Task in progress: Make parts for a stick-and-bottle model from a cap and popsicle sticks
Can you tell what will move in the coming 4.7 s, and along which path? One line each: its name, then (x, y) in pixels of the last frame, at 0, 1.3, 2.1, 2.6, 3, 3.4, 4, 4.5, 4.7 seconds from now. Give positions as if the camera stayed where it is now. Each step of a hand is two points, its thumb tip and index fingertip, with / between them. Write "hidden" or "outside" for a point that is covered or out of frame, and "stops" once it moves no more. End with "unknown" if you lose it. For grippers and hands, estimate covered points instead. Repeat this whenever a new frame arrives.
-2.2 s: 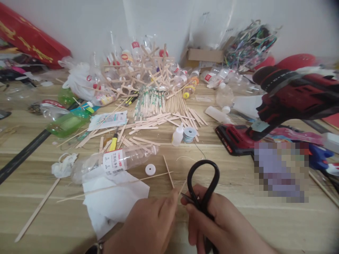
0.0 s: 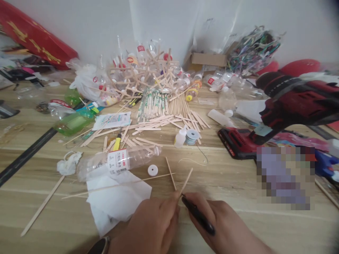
black scissors: (197, 214) (201, 209) (202, 208) (202, 208) (217, 215) (211, 216) (206, 215) (201, 211) (200, 211)
flat wooden popsicle stick: (180, 195) (181, 195) (182, 195) (180, 195) (175, 192) (169, 186) (173, 189) (178, 194) (178, 195)
left hand: (172, 216)/(184, 199) (169, 214)/(183, 193) (170, 216)/(185, 190) (173, 209)/(186, 190) (174, 191)/(184, 200) (172, 188)/(173, 208) (174, 189)/(174, 206) (171, 202)/(180, 205) (170, 202)/(179, 202)
right hand: (187, 211)/(183, 208) (182, 204)/(181, 209) (181, 205)/(179, 212) (181, 202)/(180, 208) (192, 207)/(189, 218) (189, 212)/(189, 222) (186, 208)/(190, 228) (182, 205)/(182, 213) (181, 206)/(180, 209)

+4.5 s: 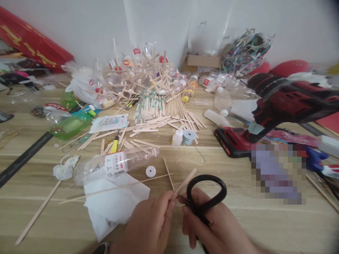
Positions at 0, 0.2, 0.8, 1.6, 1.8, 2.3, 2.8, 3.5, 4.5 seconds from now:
black scissors: (198, 210) (197, 210) (198, 211) (198, 212) (200, 211) (197, 226) (201, 213) (201, 211) (198, 211)
flat wooden popsicle stick: (175, 194) (176, 195) (177, 196) (177, 197) (179, 198) (180, 199) (179, 198) stops
left hand: (169, 203)/(178, 205) (168, 203)/(177, 202) (168, 204)/(177, 206) (167, 206)/(177, 206) (168, 213)/(179, 202) (168, 218)/(180, 203) (168, 218)/(179, 204) (173, 215)/(181, 196) (169, 211)/(179, 199)
right hand: (179, 205)/(180, 213) (178, 206)/(178, 209) (177, 207)/(175, 205) (179, 209)/(178, 209) (183, 208)/(175, 214) (187, 219)/(174, 206) (186, 212)/(175, 208) (176, 208)/(176, 215) (181, 207)/(175, 213)

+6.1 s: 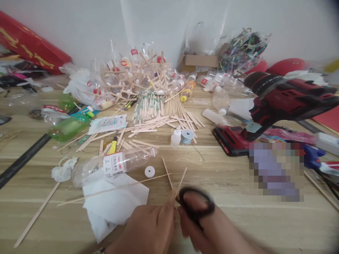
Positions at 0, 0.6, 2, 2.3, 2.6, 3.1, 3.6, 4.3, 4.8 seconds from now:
black scissors: (193, 212) (197, 207) (209, 233) (208, 233) (206, 220) (201, 212) (199, 212) (194, 228) (195, 232)
flat wooden popsicle stick: hidden (177, 194) (185, 207) (187, 209) (171, 194) (175, 197) (176, 197) (180, 200) (181, 203)
right hand: (178, 209)/(168, 207) (171, 204)/(173, 210) (193, 228)/(181, 218) (193, 223)/(183, 218) (185, 215)/(175, 208) (179, 205)/(183, 216) (179, 205)/(180, 212) (189, 219)/(177, 214) (189, 225)/(177, 219)

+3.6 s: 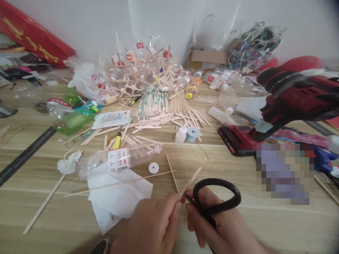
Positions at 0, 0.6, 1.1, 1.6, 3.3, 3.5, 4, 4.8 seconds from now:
black scissors: (204, 211) (199, 226) (201, 230) (207, 216) (205, 212) (202, 229) (211, 216) (210, 215)
flat wooden popsicle stick: (181, 195) (185, 198) (186, 201) (184, 201) (183, 199) (183, 199) (186, 197) (182, 197)
left hand: (176, 204)/(184, 214) (175, 215)/(184, 204) (175, 216)/(182, 203) (173, 215)/(181, 204) (171, 217)/(183, 206) unknown
right hand: (184, 203)/(185, 209) (195, 217)/(182, 211) (195, 223)/(182, 216) (186, 211)/(179, 217) (184, 204)/(180, 215) (188, 213)/(181, 213) (185, 215)/(182, 212) (187, 206)/(193, 226)

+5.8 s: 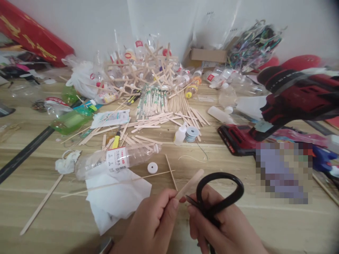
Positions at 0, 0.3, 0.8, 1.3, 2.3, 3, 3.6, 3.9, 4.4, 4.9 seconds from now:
black scissors: (207, 212) (204, 211) (204, 213) (204, 215) (206, 211) (205, 211) (188, 221) (181, 217) (198, 204) (206, 208)
flat wooden popsicle stick: (179, 195) (180, 197) (180, 198) (183, 199) (186, 196) (186, 196) (181, 193) (176, 190) (180, 187) (185, 189)
left hand: (178, 196)/(183, 213) (176, 199)/(183, 213) (174, 202)/(181, 215) (171, 214)/(181, 200) (175, 220)/(188, 195) (174, 217)/(187, 194) (177, 220)/(189, 193) (173, 212)/(185, 187) (174, 213)/(183, 181) (171, 212)/(183, 183)
right hand: (183, 204)/(189, 214) (181, 204)/(189, 215) (179, 206)/(188, 216) (178, 207)/(187, 222) (182, 203)/(181, 212) (181, 204)/(183, 216) (200, 206)/(181, 196) (196, 205)/(179, 193) (187, 205)/(182, 215) (195, 192)/(194, 218)

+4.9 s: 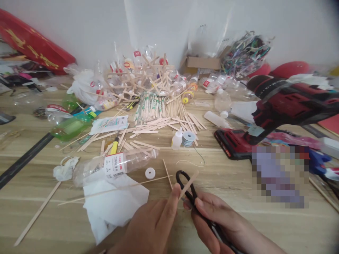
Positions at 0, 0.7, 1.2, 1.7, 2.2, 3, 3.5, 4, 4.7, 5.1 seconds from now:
black scissors: (201, 213) (196, 210) (195, 212) (194, 215) (196, 206) (194, 206) (185, 223) (196, 207) (200, 203) (199, 207)
flat wooden popsicle stick: (181, 194) (177, 194) (177, 193) (176, 192) (176, 193) (176, 195) (176, 195) (177, 197) (164, 188) (174, 199)
left hand: (168, 217)/(178, 188) (170, 218)/(178, 186) (170, 217)/(180, 188) (169, 212)/(176, 194) (168, 212)/(176, 196) (171, 214)/(179, 197) (169, 216)/(176, 201) (168, 217)/(176, 206) (164, 195)/(170, 183) (175, 205)/(177, 212)
right hand: (190, 197)/(190, 224) (180, 219)/(174, 217) (187, 214)/(179, 207) (191, 213)/(178, 205) (183, 205)/(179, 205) (185, 200)/(177, 210) (191, 221)/(175, 207) (185, 206)/(180, 211) (189, 197)/(185, 203) (186, 206)/(188, 211)

